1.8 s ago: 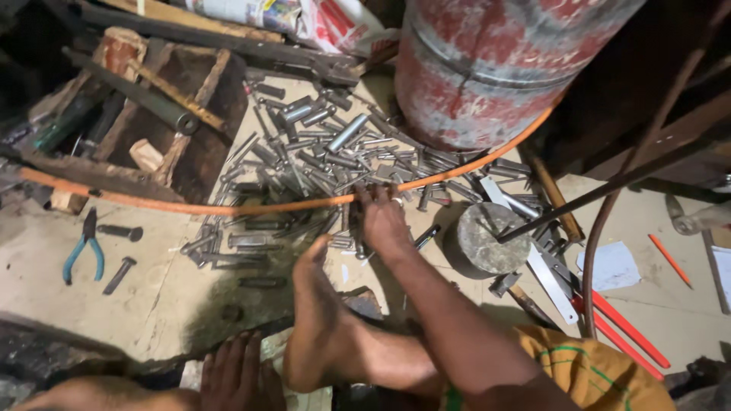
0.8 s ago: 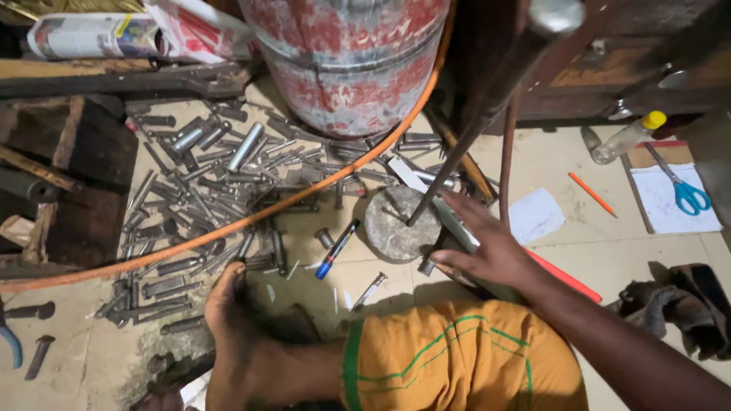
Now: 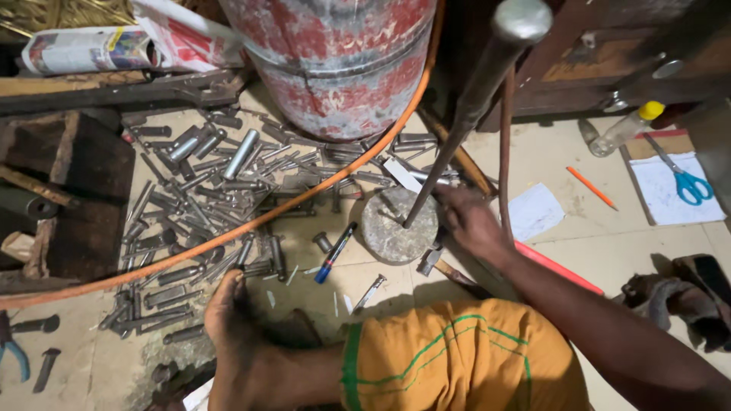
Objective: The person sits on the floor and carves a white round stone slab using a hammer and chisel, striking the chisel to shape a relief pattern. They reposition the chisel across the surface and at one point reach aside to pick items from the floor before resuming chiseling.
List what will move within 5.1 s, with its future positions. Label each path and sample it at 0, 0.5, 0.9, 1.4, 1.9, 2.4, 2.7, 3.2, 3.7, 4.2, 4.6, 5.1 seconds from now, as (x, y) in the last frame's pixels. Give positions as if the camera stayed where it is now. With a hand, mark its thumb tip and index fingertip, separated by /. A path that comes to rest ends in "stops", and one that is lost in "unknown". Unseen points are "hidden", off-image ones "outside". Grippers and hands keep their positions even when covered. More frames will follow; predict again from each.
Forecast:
metal stake anvil with round base: (401, 224) (382, 241) (378, 245) stops
red-handled metal shears: (537, 259) (537, 259) (535, 256) (531, 254) (601, 313) hidden hidden hidden hidden hidden hidden hidden
flat steel ruler: (413, 185) (413, 185) (424, 196) (464, 226) (551, 221) (543, 206) hidden hidden hidden hidden hidden hidden
left hand: (233, 277)/(238, 276) (235, 272)/(237, 278) (234, 274)/(237, 283) (227, 292)/(234, 291) (199, 379)/(190, 369) outside/(182, 410) outside/(168, 405) outside outside outside outside outside
right hand: (450, 215)/(436, 189) (450, 279)/(422, 262) (436, 223)/(449, 201) (488, 253)/(495, 240) (566, 233)/(573, 231) (454, 193)/(466, 198) (203, 336)/(216, 310) (149, 389)/(164, 365) outside (185, 408)/(178, 375) outside outside

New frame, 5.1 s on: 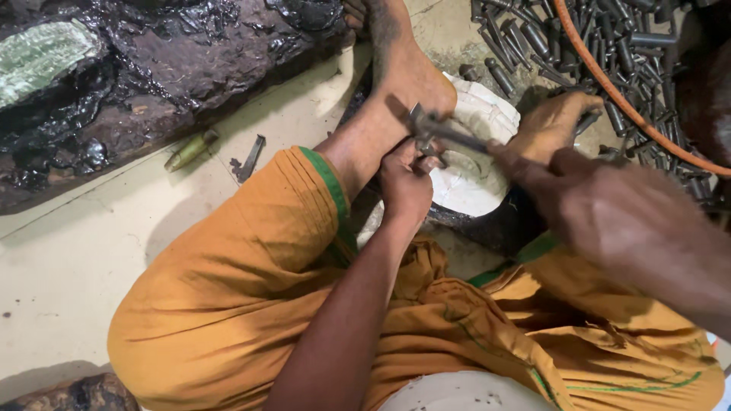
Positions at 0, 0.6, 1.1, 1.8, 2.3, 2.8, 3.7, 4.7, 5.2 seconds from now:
dark-handled metal hammer: (474, 144) (503, 152) (532, 159) (540, 195) (590, 213) (546, 206) (528, 234) (501, 242) (539, 277)
short steel chisel: (425, 148) (436, 149) (449, 151) (462, 159) (462, 160) (476, 167) (491, 185) (490, 182) (494, 188)
left hand: (431, 161)/(436, 145) (439, 163)/(450, 150) (448, 162)/(454, 154) (461, 165)/(467, 156) (464, 171)/(468, 160) (470, 177)/(465, 169) (476, 185)/(480, 183) (480, 190)/(486, 179) (483, 190)/(495, 183)
right hand: (560, 196)/(508, 150) (572, 218)/(539, 160) (592, 247)/(587, 182) (578, 258)/(590, 223) (580, 265)/(604, 227) (570, 258)/(586, 222) (530, 280)/(539, 260) (499, 277)/(488, 276) (519, 279)/(502, 283)

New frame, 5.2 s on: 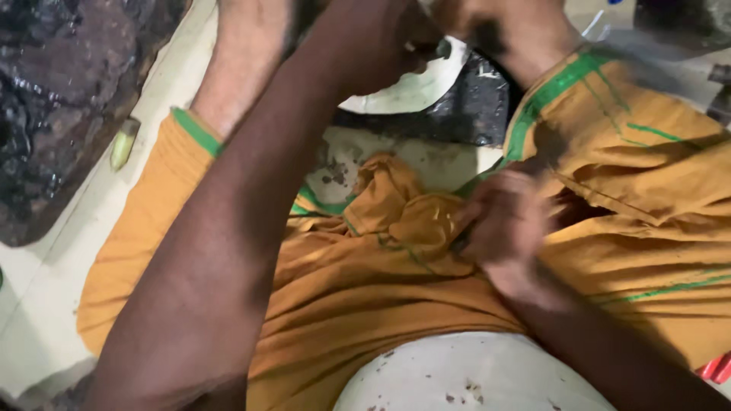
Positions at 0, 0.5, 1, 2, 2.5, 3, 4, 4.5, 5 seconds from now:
dark-handled metal hammer: (537, 154) (580, 147) (539, 143) (470, 159) (609, 98) outside outside outside (470, 42)
short steel chisel: (434, 50) (434, 56) (442, 65) (318, 41) (252, 29) (297, 23) outside outside (285, 20)
left hand: (420, 60)/(433, 42) (423, 64)/(431, 54) (432, 65)/(437, 63) (447, 59)/(443, 64) (286, 21)/(269, 10) (321, 21)/(310, 12) outside outside (299, 19)/(290, 9)
right hand: (492, 167)/(479, 178) (494, 180)/(471, 190) (507, 182)/(476, 181) (459, 189)/(450, 191) (525, 92)/(527, 83) (581, 73)/outside outside outside (538, 115)/(508, 50)

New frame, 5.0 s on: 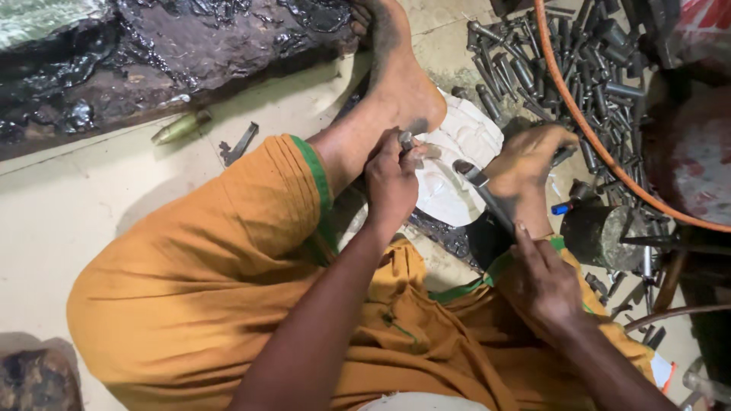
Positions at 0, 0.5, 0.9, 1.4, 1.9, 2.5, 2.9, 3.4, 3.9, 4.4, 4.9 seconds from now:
dark-handled metal hammer: (498, 211) (486, 203) (492, 194) (480, 180) (456, 178) (453, 164) (487, 206) (517, 199) (530, 230) (502, 242) (493, 280)
short steel chisel: (405, 142) (407, 144) (405, 143) (388, 160) (385, 163) (369, 175) (412, 182) (434, 193) (431, 193) (426, 204) (371, 167)
left hand: (415, 147)/(413, 139) (421, 150)/(411, 145) (417, 150)/(408, 140) (402, 161)/(393, 152) (395, 164)/(381, 152) (384, 175)/(381, 164) (417, 186)/(399, 168) (420, 202)/(425, 195) (418, 205)/(425, 194) (416, 209)/(421, 202) (383, 184)/(379, 167)
right hand: (519, 270)/(524, 229) (509, 252)/(514, 220) (519, 258)/(515, 212) (531, 248)/(506, 201) (530, 244)/(484, 191) (535, 234)/(490, 185) (535, 257)/(523, 222) (548, 231)/(547, 197) (514, 256)/(535, 232) (476, 262)/(506, 243) (499, 305)/(492, 278)

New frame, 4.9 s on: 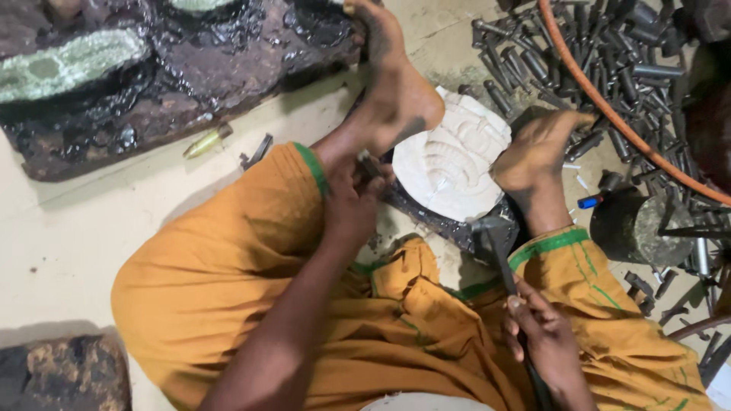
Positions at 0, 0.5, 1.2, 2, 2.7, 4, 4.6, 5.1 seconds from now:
dark-handled metal hammer: (507, 277) (529, 253) (566, 140) (548, 183) (605, 196) (551, 240) (585, 253) (552, 261)
short steel chisel: (369, 166) (424, 137) (478, 122) (494, 137) (503, 149) (508, 171) (509, 180) (509, 186)
left hand: (382, 181)/(376, 165) (429, 152)/(429, 137) (475, 142)/(462, 133) (484, 150)/(484, 144) (494, 152)/(493, 152) (501, 168)/(499, 158) (502, 174)/(502, 166) (500, 176)/(506, 170)
right hand: (513, 304)/(507, 276) (524, 288)/(538, 257) (593, 178)/(598, 146) (567, 230)/(575, 209) (576, 241)/(591, 216) (555, 270)/(572, 246) (552, 277)/(565, 254) (543, 283)/(557, 263)

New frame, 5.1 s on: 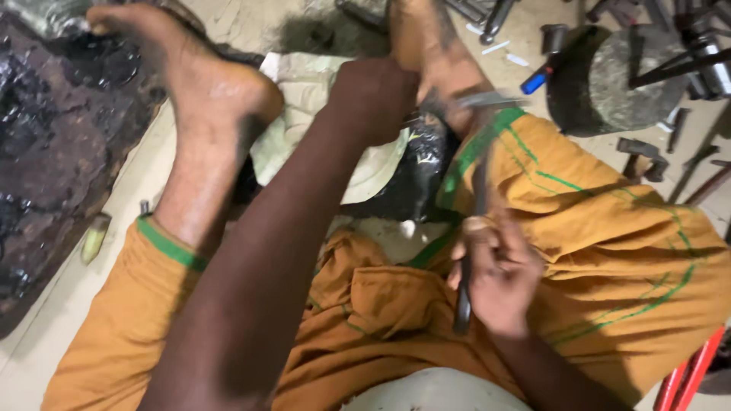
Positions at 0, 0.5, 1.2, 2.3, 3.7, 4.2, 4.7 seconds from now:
dark-handled metal hammer: (480, 194) (471, 198) (535, 230) (529, 312) (382, 42) outside hidden
short steel chisel: (411, 116) (421, 113) (106, 247) outside (223, 100) (259, 95) (262, 85)
left hand: (397, 111)/(399, 100) (398, 110)/(401, 107) (124, 241)/(115, 245) outside (236, 96)/(210, 79) (266, 91)/(243, 67) (274, 86)/(247, 66)
right hand: (475, 226)/(489, 192) (456, 241)/(473, 203) (511, 295)/(542, 255) (508, 379)/(532, 344) (306, 53)/outside (303, 44)/outside (274, 36)/(247, 4)

